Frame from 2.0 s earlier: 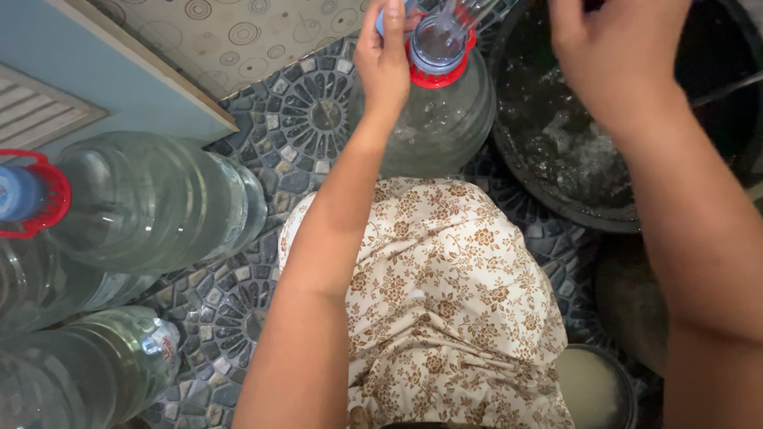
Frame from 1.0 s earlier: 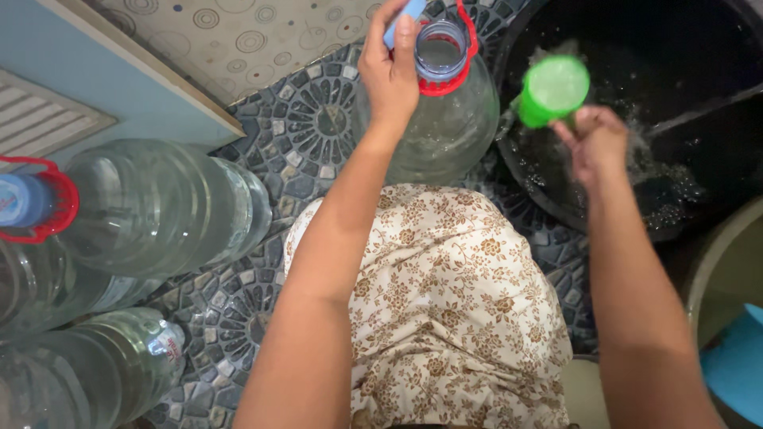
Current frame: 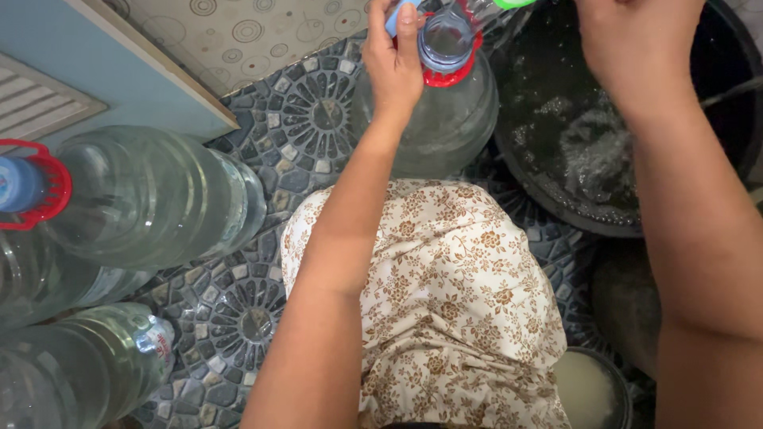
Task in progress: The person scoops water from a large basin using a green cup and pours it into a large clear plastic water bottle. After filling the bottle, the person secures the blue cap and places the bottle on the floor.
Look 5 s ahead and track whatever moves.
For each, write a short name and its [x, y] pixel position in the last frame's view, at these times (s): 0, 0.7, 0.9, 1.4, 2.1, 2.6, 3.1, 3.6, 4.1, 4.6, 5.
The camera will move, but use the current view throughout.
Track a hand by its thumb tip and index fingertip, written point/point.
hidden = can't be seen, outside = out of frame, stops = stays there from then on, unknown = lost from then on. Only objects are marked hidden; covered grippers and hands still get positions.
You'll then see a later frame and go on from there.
green plastic cup: [515, 2] [517, 5] [555, 18] [538, 135] [530, 7] outside outside [600, 61] [543, 113] [536, 17] [524, 5]
left hand: [407, 12]/outside [406, 12]/outside [410, 14]/outside [416, 13]/outside [411, 15]/outside [411, 16]/outside [418, 23]/outside [420, 29]/[398, 0] [420, 27]/outside [414, 25]/outside [414, 24]/outside
right hand: outside/[598, 7] [550, 25]/[557, 19] [560, 64]/[572, 62] [556, 149]/[555, 151] outside outside [558, 10]/outside [580, 115]/[585, 102] [569, 131]/[566, 133] [594, 3]/[589, 10] outside/[588, 7]

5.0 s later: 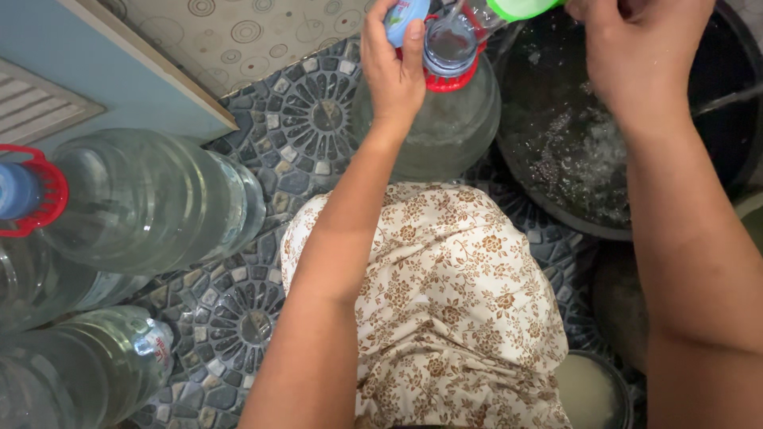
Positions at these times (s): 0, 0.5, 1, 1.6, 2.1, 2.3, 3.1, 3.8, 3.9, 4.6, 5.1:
green plastic cup: [526, 7] [528, 3] [568, 23] [536, 124] [536, 22] [529, 12] [574, 105] [591, 139] [555, 149] [547, 12] [570, 20]
right hand: outside/[589, 9] outside/[588, 10] [571, 77]/[578, 78] [561, 139]/[558, 140] [592, 19]/[589, 25] outside outside/[609, 6] [575, 164]/[575, 159] [566, 162]/[568, 161] outside outside/[631, 13]

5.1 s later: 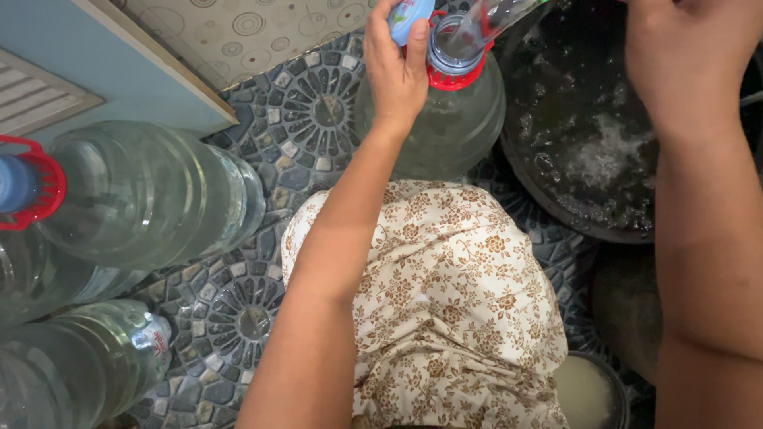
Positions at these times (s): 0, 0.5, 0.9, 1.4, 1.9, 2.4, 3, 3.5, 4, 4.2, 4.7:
green plastic cup: [582, 20] [600, 27] [612, 31] [562, 96] [548, 14] [580, 22] [574, 127] [568, 148] stops
blue bottle cap: [410, 18] [412, 19] [414, 20] [409, 20] [411, 20] [442, 21] [462, 46] [454, 49] [443, 46] [452, 60] [446, 41]
left hand: [421, 26]/outside [421, 28]/outside [424, 30]/[402, 1] [419, 31]/outside [421, 33]/[396, 0] [458, 44]/outside [449, 73]/[464, 21] [468, 88]/outside [461, 90]/[417, 2] [460, 94]/[419, 7] [456, 92]/[425, 8]
right hand: outside/[642, 14] [596, 9]/[600, 22] [587, 93]/[594, 91] [595, 109]/[594, 112] [606, 0]/outside [614, 15]/[619, 15] [583, 100]/[587, 101] [476, 100]/[458, 22] [422, 86]/[444, 16] [459, 97]/[424, 30] [421, 63]/[472, 9]

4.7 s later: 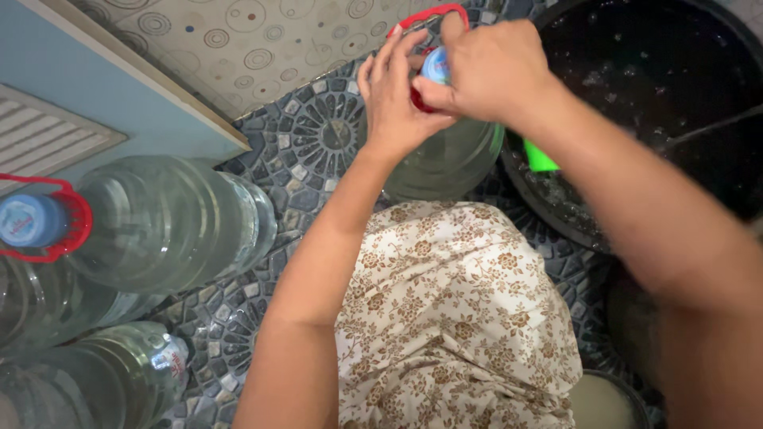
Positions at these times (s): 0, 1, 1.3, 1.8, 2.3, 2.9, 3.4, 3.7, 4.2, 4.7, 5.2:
green plastic cup: [541, 155] [541, 155] [541, 155] [541, 155] [541, 155] [541, 155] [541, 155] outside [629, 93] [623, 69] [647, 80]
large clear water bottle with red handle: [439, 143] [427, 118] [404, 94] [401, 64] [405, 29] [372, 68] stops
blue bottle cap: [440, 67] [435, 42] [390, 2] outside outside outside stops
blue plastic water dipper: outside outside outside outside outside outside outside outside outside [734, 288] outside
left hand: [454, 111]/[420, 35] [443, 80]/[429, 14] [408, 43]/outside [425, 11]/outside outside [540, 68]/[569, 11] [554, 64]/[576, 1] [545, 49]/[552, 2] [567, 144]/[550, 91] [554, 133]/[534, 88] [578, 145]/[561, 93]
right hand: [418, 86]/[464, 34] [417, 176]/[488, 99] [380, 155]/[471, 99] [416, 131]/[477, 41] [377, 112]/[463, 55] [515, 181]/[542, 138] [523, 201]/[550, 163] [526, 203]/[555, 163] [539, 176]/[556, 155] [760, 269]/outside [760, 229]/outside

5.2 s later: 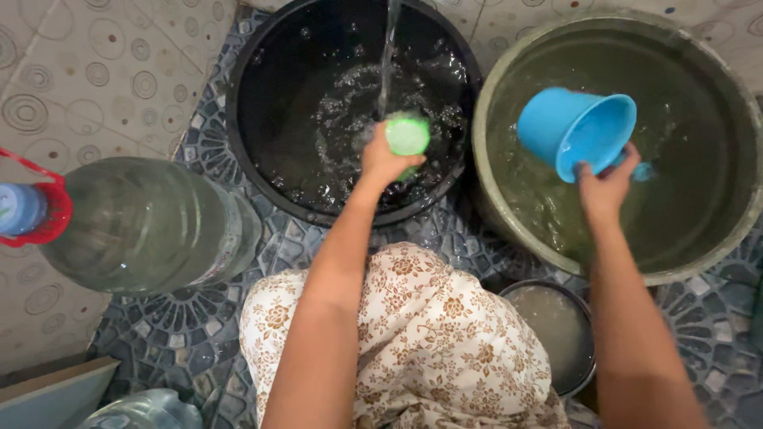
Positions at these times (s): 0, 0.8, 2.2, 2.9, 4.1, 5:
green plastic cup: [407, 139] [490, 75] [552, 63] [364, 122] [530, 100] [437, 156]
blue plastic water dipper: [576, 132] [595, 105] [589, 112] [634, 112] [614, 181] [614, 181]
left hand: [422, 159]/[386, 120] [511, 108]/[537, 78] [533, 91]/[586, 68] [362, 135]/[368, 100] [496, 107]/[539, 82] [418, 167]/[401, 133]
right hand: [583, 166]/[624, 143] [557, 167]/[580, 162] [557, 187]/[569, 173] [589, 209]/[603, 188] [502, 219]/[546, 176] [484, 202]/[504, 161]

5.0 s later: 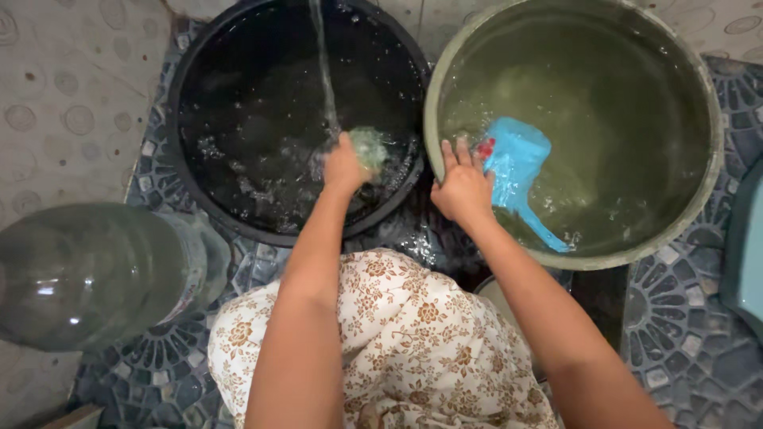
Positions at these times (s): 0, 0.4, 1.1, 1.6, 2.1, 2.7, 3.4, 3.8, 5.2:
green plastic cup: [365, 151] [437, 84] [331, 127] [363, 138] [428, 71] [320, 136] [398, 106] [433, 79] [344, 80]
left hand: [372, 164]/[348, 133] [439, 113]/[442, 58] [339, 137]/[330, 102] [374, 154]/[342, 125] [432, 87]/[458, 47] [335, 142]/[335, 111] [409, 134]/[381, 82] [442, 97]/[473, 68] [369, 94]/[314, 66]
right hand: [439, 184]/[449, 140] [438, 186]/[447, 143] [442, 186]/[450, 144] [442, 182]/[450, 141] [418, 165]/[453, 124] [421, 167]/[444, 125] [419, 166]/[441, 126] [418, 168]/[438, 127] outside

